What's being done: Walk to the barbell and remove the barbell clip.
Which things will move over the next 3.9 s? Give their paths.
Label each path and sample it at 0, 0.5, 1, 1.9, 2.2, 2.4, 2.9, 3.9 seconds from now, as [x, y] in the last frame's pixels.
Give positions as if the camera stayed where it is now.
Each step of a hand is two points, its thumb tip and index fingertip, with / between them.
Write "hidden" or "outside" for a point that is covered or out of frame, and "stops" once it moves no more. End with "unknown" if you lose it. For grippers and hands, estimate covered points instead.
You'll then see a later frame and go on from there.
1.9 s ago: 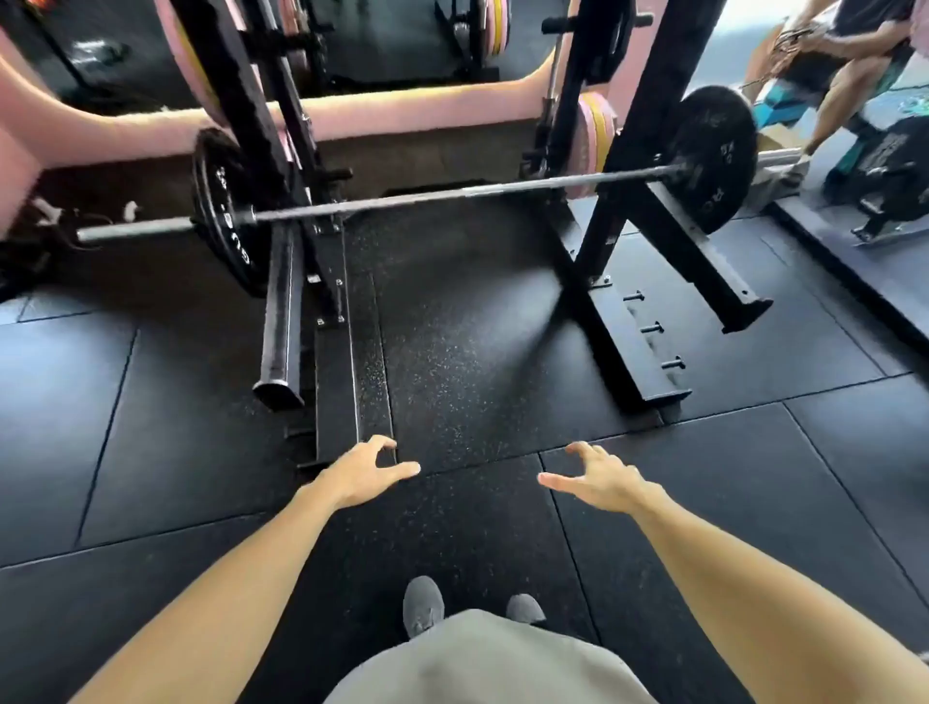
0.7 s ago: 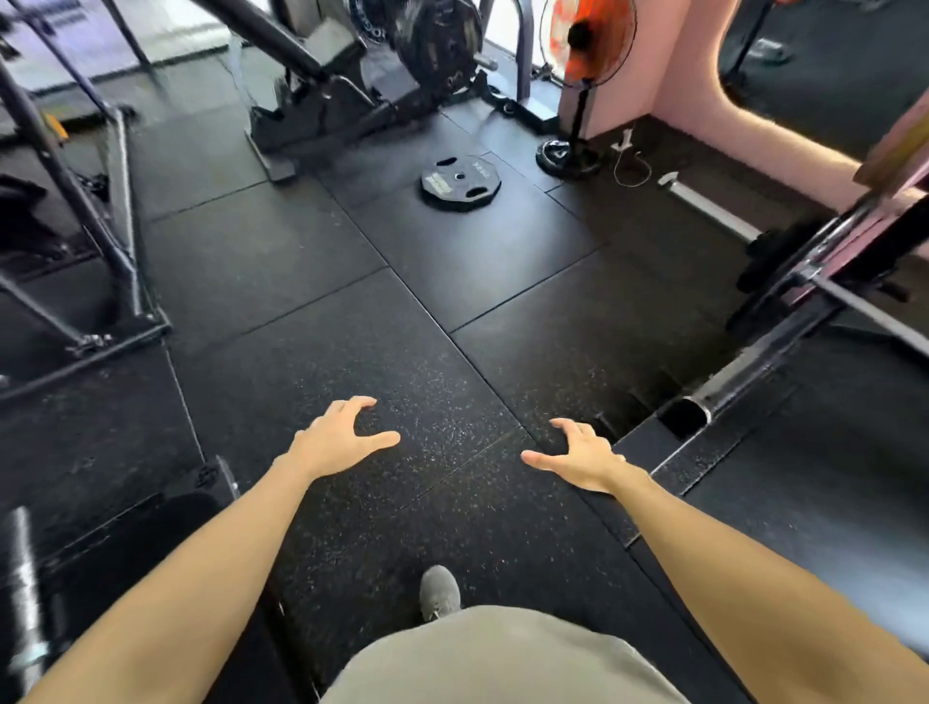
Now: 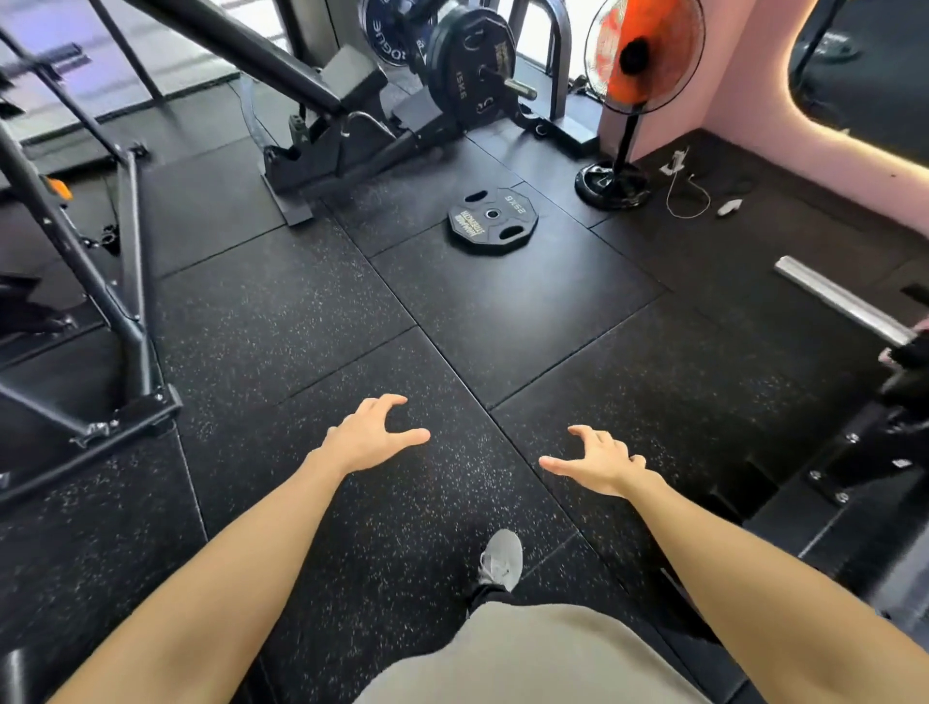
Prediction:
left hand: [429, 425]/[406, 395] [432, 258]/[417, 249] [466, 133]/[458, 136] [610, 58]/[612, 63] [668, 51]/[678, 66] [699, 58]/[712, 85] [734, 104]/[759, 130] outside
right hand: [541, 451]/[570, 422] [520, 285]/[547, 278] [532, 169]/[559, 175] [642, 93]/[667, 111] [678, 90]/[702, 114] [692, 100]/[711, 132] [695, 134]/[698, 173] outside

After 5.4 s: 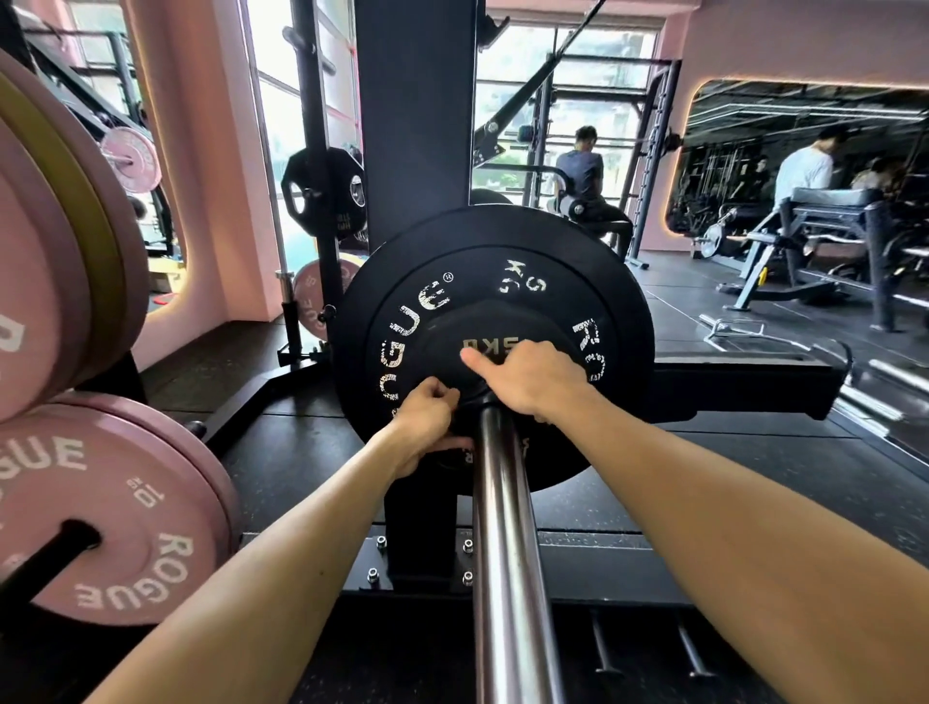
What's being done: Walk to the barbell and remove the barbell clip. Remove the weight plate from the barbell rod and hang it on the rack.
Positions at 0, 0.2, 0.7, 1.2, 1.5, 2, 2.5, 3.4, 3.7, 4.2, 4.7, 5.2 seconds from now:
black barbell clip: [486, 399] [484, 407] [490, 401] [495, 401] [499, 402] [512, 473] [534, 700] [792, 408] [762, 335] [729, 322] [710, 346] [714, 347]
left hand: [451, 390]/[453, 401] [445, 390]/[457, 410] [487, 371]/[475, 398] [489, 369]/[472, 393] [477, 386]/[466, 409] [487, 465]/[481, 503] outside [889, 449]/[734, 363] [780, 351]/[721, 311] [739, 333]/[704, 303] [715, 356]/[689, 325] [726, 380]/[689, 330]
right hand: [463, 352]/[511, 370] [467, 366]/[511, 359] [489, 361]/[513, 371] [506, 368]/[525, 415] [539, 381]/[535, 433] [567, 468]/[565, 506] outside outside/[902, 413] [860, 313]/[841, 332] [790, 314]/[784, 322] [766, 345]/[761, 352] [763, 359]/[780, 352]

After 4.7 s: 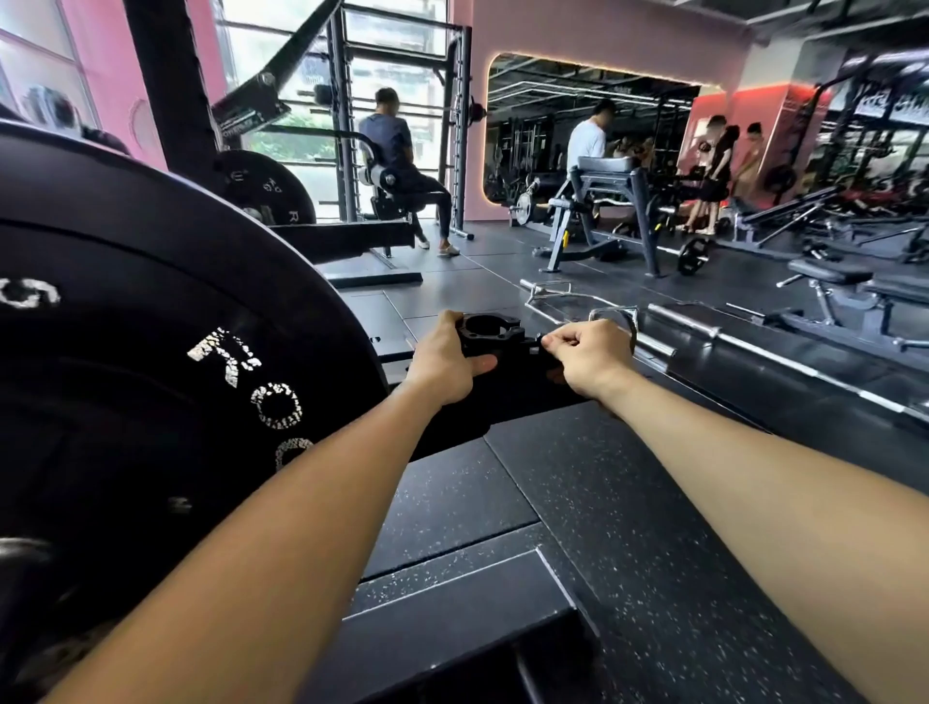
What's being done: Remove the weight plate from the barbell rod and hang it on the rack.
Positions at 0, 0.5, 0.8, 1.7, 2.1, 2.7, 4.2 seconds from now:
black 5 kg Hammer Strength plate: [22, 552] [22, 552] [22, 552] [14, 562] [91, 517] [75, 568] hidden
left hand: [491, 357]/[460, 317] [499, 399]/[449, 328] [450, 478]/[415, 393] outside outside outside unknown
right hand: [547, 334]/[544, 341] [541, 360]/[561, 342] [511, 465]/[533, 403] [113, 607]/[242, 465] [135, 524]/[232, 443] [173, 568]/[218, 470] unknown

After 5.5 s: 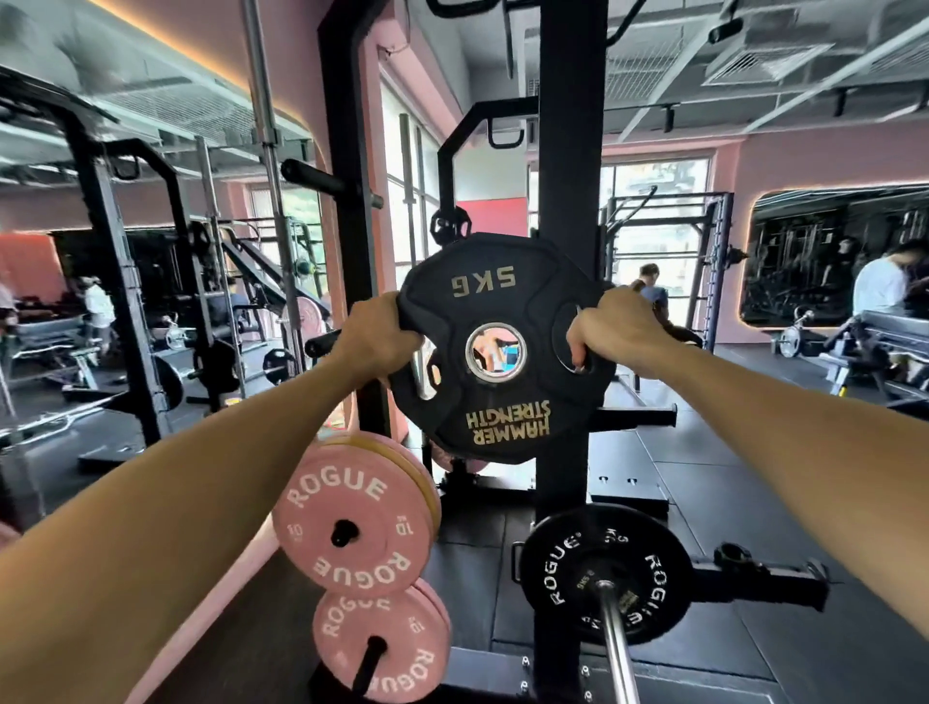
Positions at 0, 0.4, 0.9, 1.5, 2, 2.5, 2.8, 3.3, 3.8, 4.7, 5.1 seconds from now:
black 5 kg Hammer Strength plate: [496, 350] [339, 318] [202, 298] [226, 206] [271, 174] [289, 175] [311, 182] [338, 191] stops
left hand: [406, 333]/[407, 322] [277, 309]/[275, 306] [168, 286]/[161, 288] [193, 199]/[181, 199] [239, 170]/[232, 168] [260, 174]/[251, 173] [283, 179]/[276, 174] [309, 183]/[298, 170] [310, 186]/[299, 179] [291, 274]/[293, 254] [347, 266]/[341, 246]
right hand: [568, 365]/[586, 349] [408, 332]/[418, 321] [270, 315]/[268, 311] [268, 219]/[288, 213] [310, 180]/[315, 173] [325, 179]/[325, 175] [347, 183]/[345, 183] [368, 191]/[371, 195] [372, 188]/[379, 193] [361, 272]/[387, 257] [419, 265]/[442, 244]

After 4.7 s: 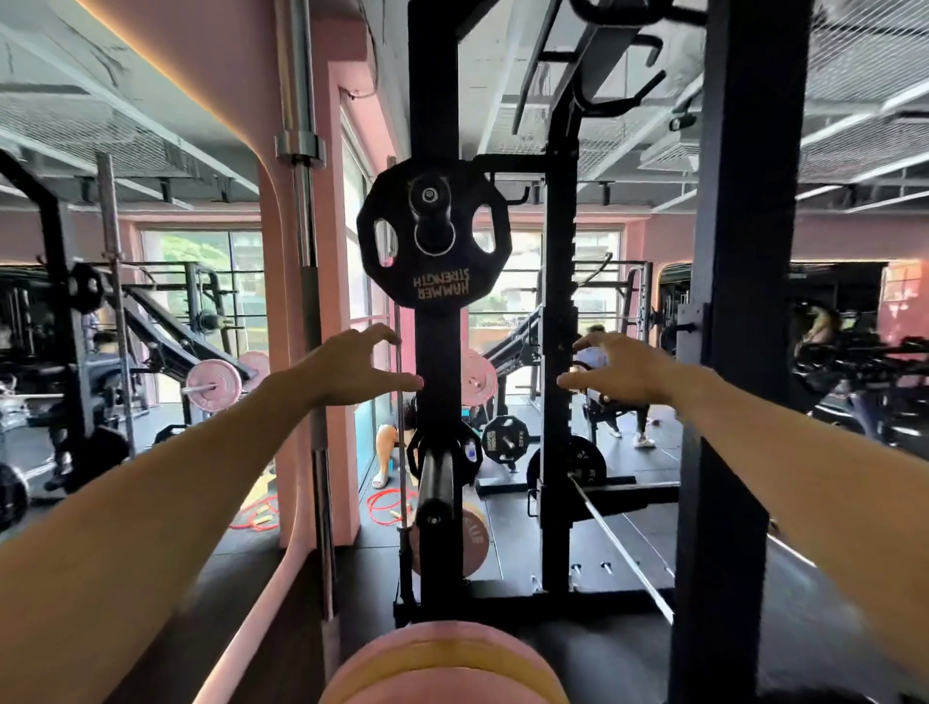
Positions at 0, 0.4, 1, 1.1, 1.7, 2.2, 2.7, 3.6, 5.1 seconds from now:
left hand: [423, 384]/[401, 343] [572, 377]/[522, 333] outside/[828, 360] outside/[909, 384] outside [925, 496]/[851, 451] [853, 658]/[789, 601] outside outside
right hand: [554, 380]/[570, 348] [693, 374]/[686, 333] outside outside outside outside outside/[919, 585] outside outside

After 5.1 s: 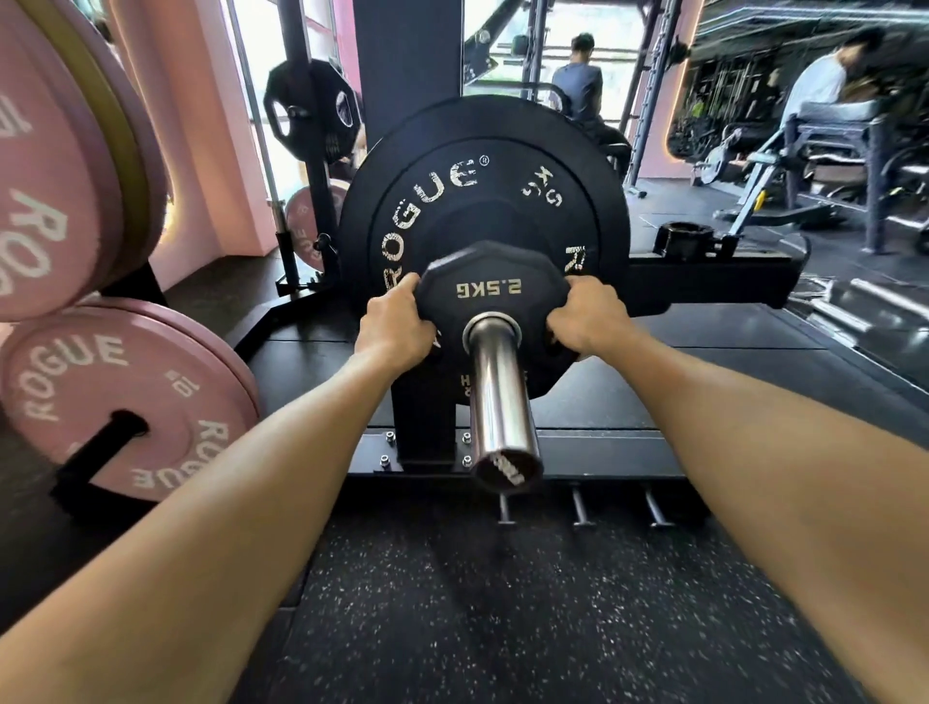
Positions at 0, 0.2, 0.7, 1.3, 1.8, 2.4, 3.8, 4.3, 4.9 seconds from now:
black 2.5 kg Hammer Strength plate: [492, 325] [498, 372] [513, 418] hidden hidden hidden hidden hidden hidden
left hand: [414, 328]/[424, 294] [405, 373]/[418, 340] [351, 399]/[379, 339] unknown
right hand: [564, 321]/[551, 304] [584, 363]/[564, 353] [656, 384]/[654, 378] unknown

